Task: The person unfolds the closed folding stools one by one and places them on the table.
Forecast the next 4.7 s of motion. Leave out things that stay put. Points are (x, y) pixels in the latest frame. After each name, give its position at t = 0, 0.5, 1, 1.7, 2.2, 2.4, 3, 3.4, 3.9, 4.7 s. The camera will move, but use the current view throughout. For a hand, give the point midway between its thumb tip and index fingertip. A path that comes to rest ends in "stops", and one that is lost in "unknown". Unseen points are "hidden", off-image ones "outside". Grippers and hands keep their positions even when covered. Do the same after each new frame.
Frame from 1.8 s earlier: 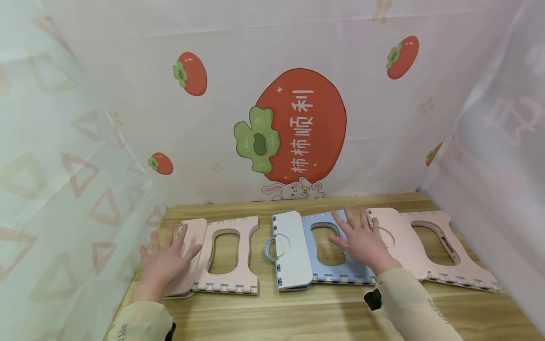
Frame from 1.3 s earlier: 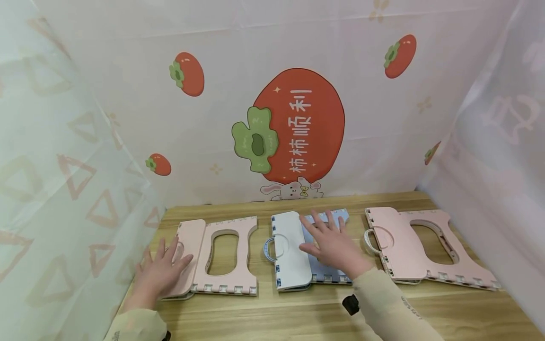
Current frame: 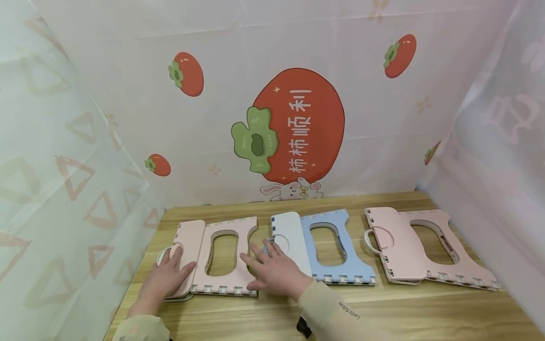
right hand: (239, 272) (232, 280) (224, 288) stops

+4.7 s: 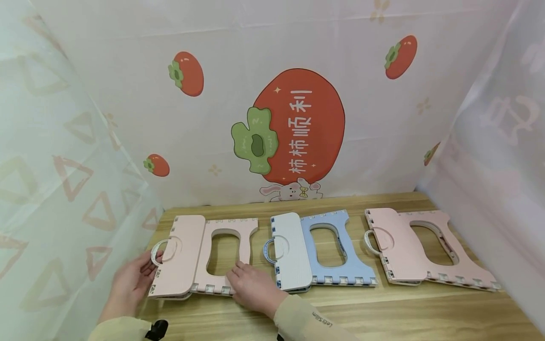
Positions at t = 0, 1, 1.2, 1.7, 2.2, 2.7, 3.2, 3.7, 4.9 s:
pink and white folding stool: (204, 255) (205, 250) (205, 250) (207, 246) (208, 245) (210, 243) (212, 242) (214, 240) (219, 237)
left hand: (147, 252) (146, 239) (147, 237) (148, 230) (151, 227) (153, 223) (156, 219) (158, 217) (170, 208)

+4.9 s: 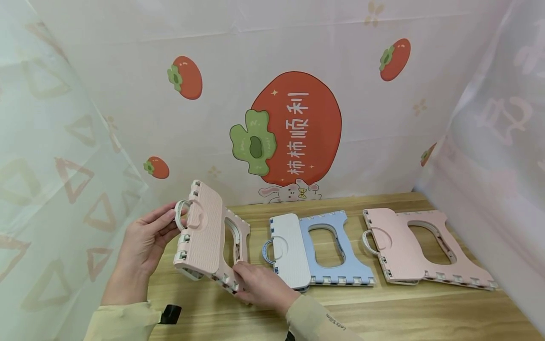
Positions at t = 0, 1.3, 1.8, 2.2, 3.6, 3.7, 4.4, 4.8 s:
pink and white folding stool: (218, 238) (222, 236) (225, 235) (227, 234) (232, 233) stops
left hand: (170, 209) (183, 204) (187, 202) (189, 200) (201, 200) (201, 199) (205, 199) (208, 199)

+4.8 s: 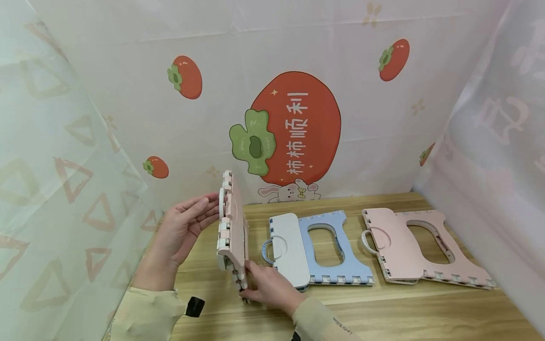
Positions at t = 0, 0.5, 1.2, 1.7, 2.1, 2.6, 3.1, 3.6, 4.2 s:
left hand: (208, 199) (210, 199) (199, 201) (193, 216) (200, 231) (214, 250) (227, 269) (234, 272) (234, 273)

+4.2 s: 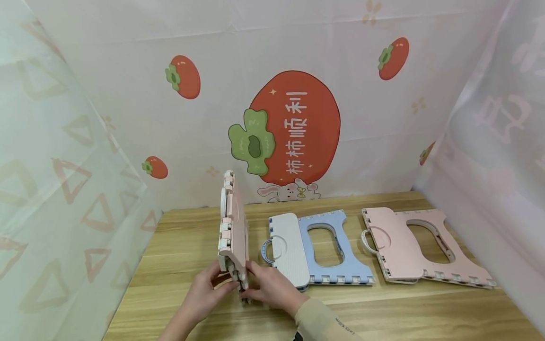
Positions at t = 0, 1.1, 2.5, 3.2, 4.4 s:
left hand: (233, 273) (228, 276) (217, 277) (214, 276) (209, 276)

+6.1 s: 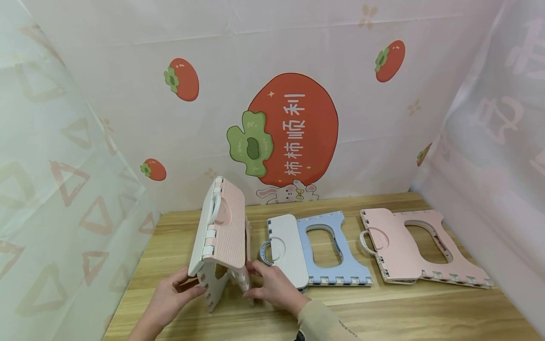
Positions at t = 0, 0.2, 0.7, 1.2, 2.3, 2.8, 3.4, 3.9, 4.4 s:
left hand: (200, 277) (199, 277) (198, 277) (197, 278) (193, 279) (192, 279) stops

